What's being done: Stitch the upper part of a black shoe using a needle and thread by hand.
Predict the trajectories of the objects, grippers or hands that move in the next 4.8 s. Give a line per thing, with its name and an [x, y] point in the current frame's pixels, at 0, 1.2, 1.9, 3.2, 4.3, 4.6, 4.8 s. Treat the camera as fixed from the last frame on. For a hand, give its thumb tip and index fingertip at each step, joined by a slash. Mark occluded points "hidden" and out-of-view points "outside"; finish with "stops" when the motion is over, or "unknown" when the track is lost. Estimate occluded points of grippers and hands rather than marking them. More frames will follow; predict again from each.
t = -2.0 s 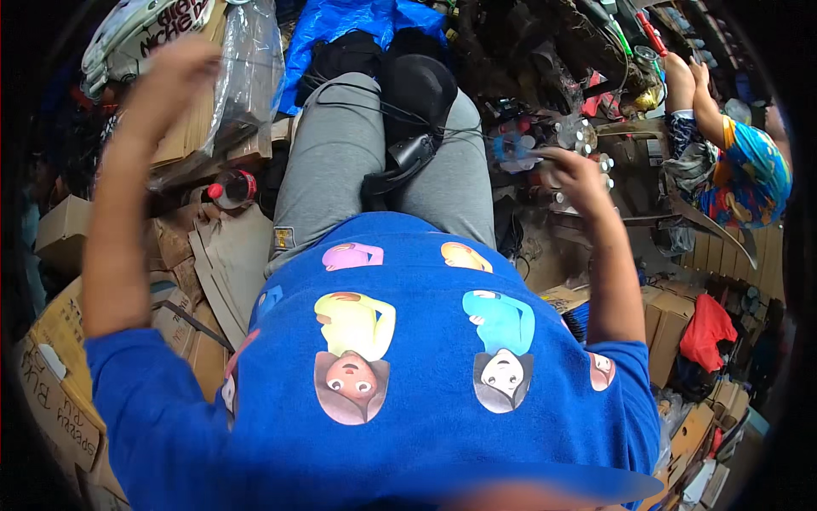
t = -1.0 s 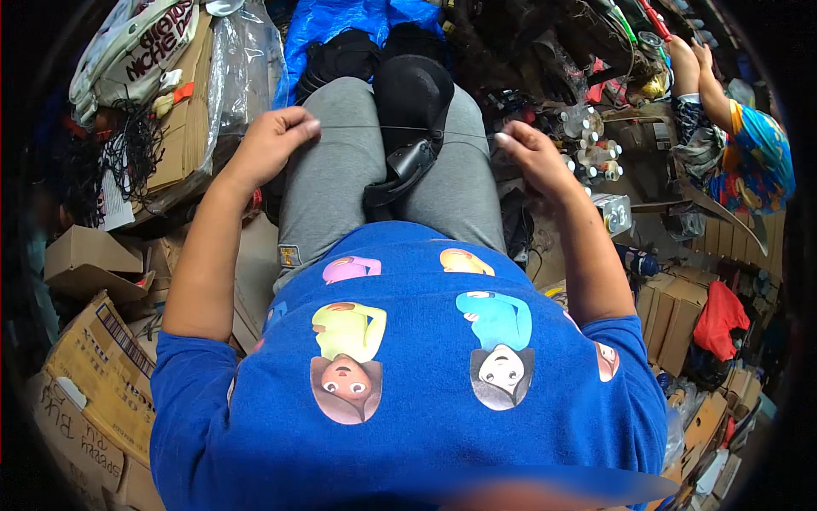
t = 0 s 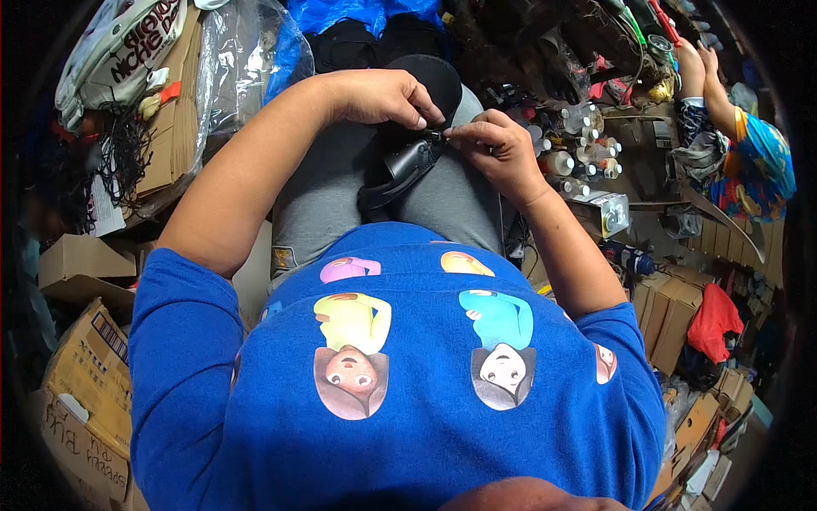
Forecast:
black thread: [449, 141] [439, 136] [420, 125] [459, 146] [458, 143] [458, 143] [427, 120]
metal sewing needle: [443, 133] [418, 130] hidden hidden hidden hidden hidden
left hand: [419, 130]/[434, 126] [397, 134]/[400, 118] [318, 42]/[326, 62] [439, 112]/[454, 92] [425, 120]/[451, 95] [424, 121]/[451, 95] [407, 88]/[436, 62]
right hand: [460, 150]/[452, 135] [459, 148]/[469, 140] [538, 123]/[529, 148] [480, 147]/[465, 129] [466, 138]/[456, 126] [461, 136]/[450, 125] [460, 142]/[452, 127]

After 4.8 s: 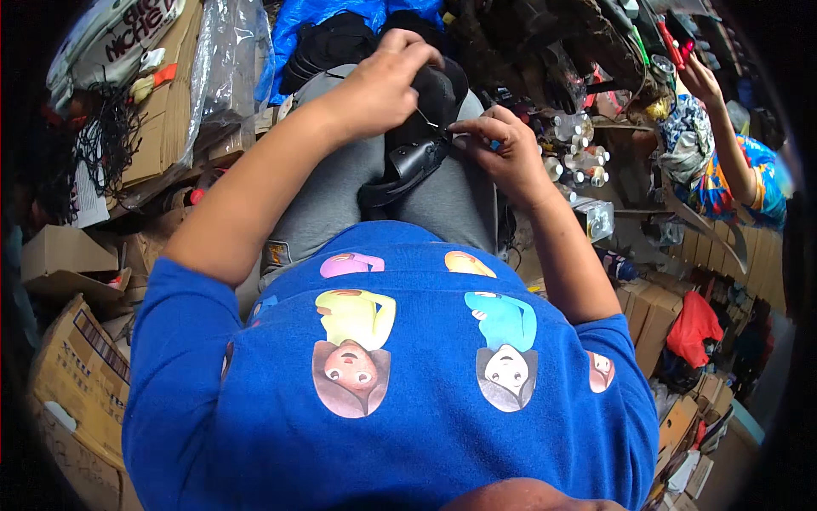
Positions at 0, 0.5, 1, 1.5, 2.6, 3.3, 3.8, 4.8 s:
black thread: [431, 121] [406, 107] [452, 143] [452, 144] [448, 153] [432, 140] [445, 143] [411, 125]
metal sewing needle: hidden [402, 119] [427, 126] [426, 123] [422, 127] [455, 130] [476, 132] hidden
left hand: [414, 88]/[447, 64] [380, 118]/[390, 113] [403, 123]/[417, 114] [407, 121]/[422, 113] [380, 127]/[403, 118] [415, 130]/[415, 120] [404, 129]/[403, 116] [291, 125]/[300, 118]
right hand: [462, 146]/[456, 130] [459, 166]/[442, 138] [484, 143]/[451, 127] [470, 142]/[446, 126] [457, 150]/[447, 127] [446, 136]/[449, 127] [464, 148]/[473, 141] [518, 144]/[519, 141]

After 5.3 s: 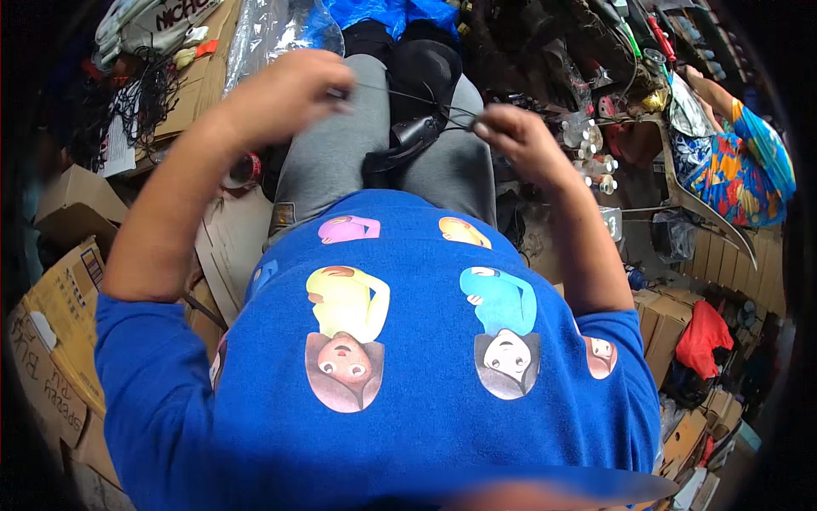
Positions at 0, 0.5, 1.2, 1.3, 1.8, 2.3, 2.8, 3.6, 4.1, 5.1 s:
black shoe: [417, 106] [417, 106] [417, 106] [417, 106] [409, 121] [399, 121] [383, 116] [391, 119] [417, 112] [410, 106]
black thread: [419, 100] [399, 102] [446, 116] [472, 123] [460, 119] [443, 116] [417, 107] [433, 105] [444, 104] [401, 91]
metal sewing needle: hidden hidden hidden [492, 113] [443, 116] [429, 115] [419, 110] hidden hidden hidden
left hand: [324, 98]/[327, 89] [121, 56]/[115, 39] [350, 86]/[351, 65] [403, 96]/[419, 63] [429, 114]/[431, 104] [420, 108]/[427, 103] [406, 103]/[411, 99] [401, 103]/[423, 96] [402, 111]/[401, 88] [320, 32]/[317, 60]
right hand: [493, 130]/[486, 123] [599, 233]/[605, 222] [508, 133]/[499, 123] [502, 127]/[493, 115] [458, 119]/[454, 110] [449, 123]/[443, 111] [437, 116]/[428, 106] [435, 111]/[433, 111] [462, 111]/[461, 107] [519, 82]/[518, 112]

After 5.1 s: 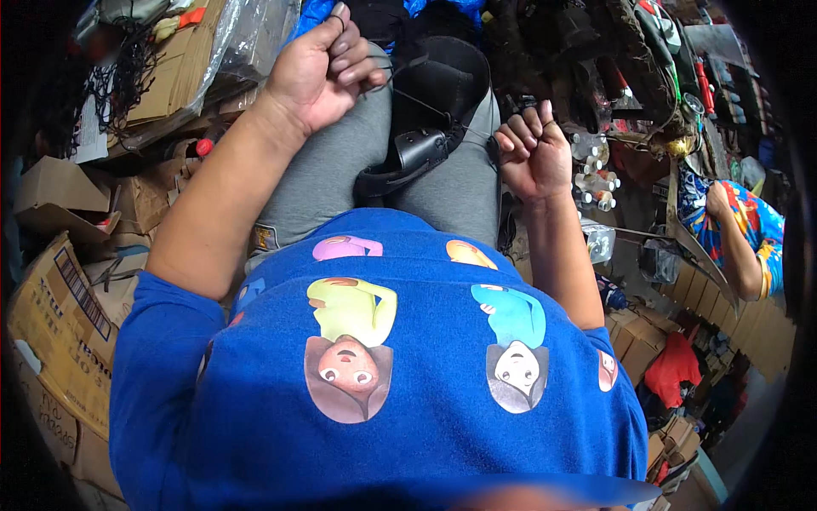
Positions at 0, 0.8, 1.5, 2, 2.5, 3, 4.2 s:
black shoe: [431, 115] [444, 112] [433, 131] [434, 146] [427, 131] stops
black thread: [431, 109] [275, 139] [275, 139] [275, 139] [471, 175] [466, 166] [465, 159]
left hand: [334, 8]/[326, 44] [421, 172]/[414, 137] [301, 21]/[303, 13] [473, 126]/[481, 96] [462, 111]/[476, 87] [453, 114]/[472, 111] [451, 116]/[476, 107]
right hand: [553, 102]/[546, 136] [477, 95]/[491, 66] [487, 129]/[507, 131] [468, 153]/[479, 153] [498, 168]/[488, 147] [488, 160]/[478, 145] [487, 152]/[477, 143]

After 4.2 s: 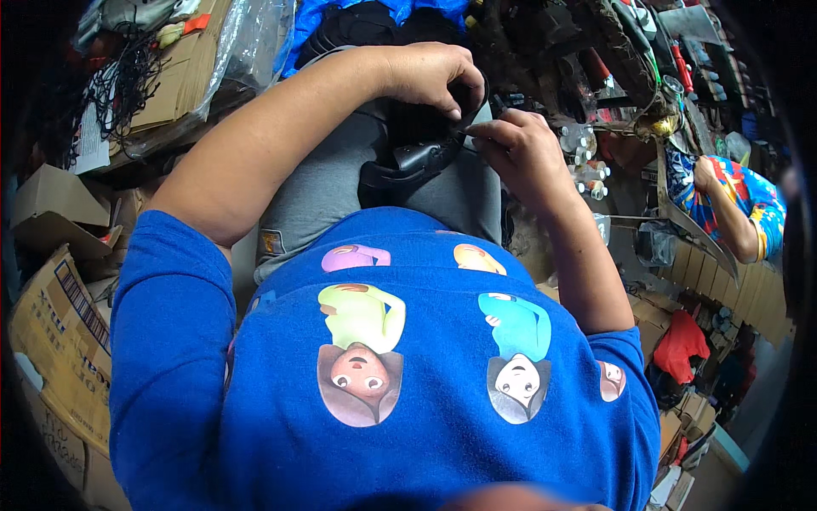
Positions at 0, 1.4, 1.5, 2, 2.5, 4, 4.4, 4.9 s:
black shoe: [426, 123] [428, 124] [426, 123] [428, 124] [454, 111] [440, 126] stops
black thread: [471, 147] [473, 149] [471, 150] [471, 154] [320, 109] [474, 147] [389, 109] [328, 83]
left hand: [450, 112]/[473, 103] [440, 121]/[473, 103] [439, 119]/[470, 101] [441, 122]/[473, 103] [434, 178]/[439, 127] [395, 108]/[413, 79] [302, 70]/[354, 50] [420, 123]/[440, 120]
right hand: [487, 143]/[477, 135] [488, 145]/[472, 133] [484, 145]/[470, 132] [486, 147]/[475, 135] [482, 124]/[490, 97] [485, 149]/[481, 132] [478, 166]/[463, 137] [491, 146]/[472, 132]

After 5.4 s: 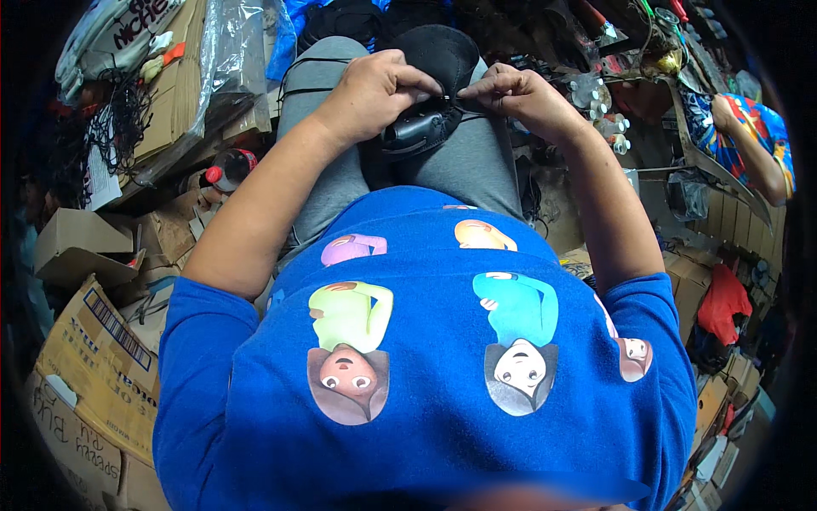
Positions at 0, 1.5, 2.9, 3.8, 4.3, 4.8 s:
black thread: [313, 77] [477, 111] [380, 89] [477, 103] [460, 105] [439, 110]
metal sewing needle: [446, 96] [498, 95] hidden [479, 84] [459, 99] hidden
right hand: [480, 104]/[461, 95] [519, 62]/[523, 53] [656, 204]/[660, 193] [505, 95]/[493, 79] [477, 108]/[468, 96] [483, 118]/[468, 110]

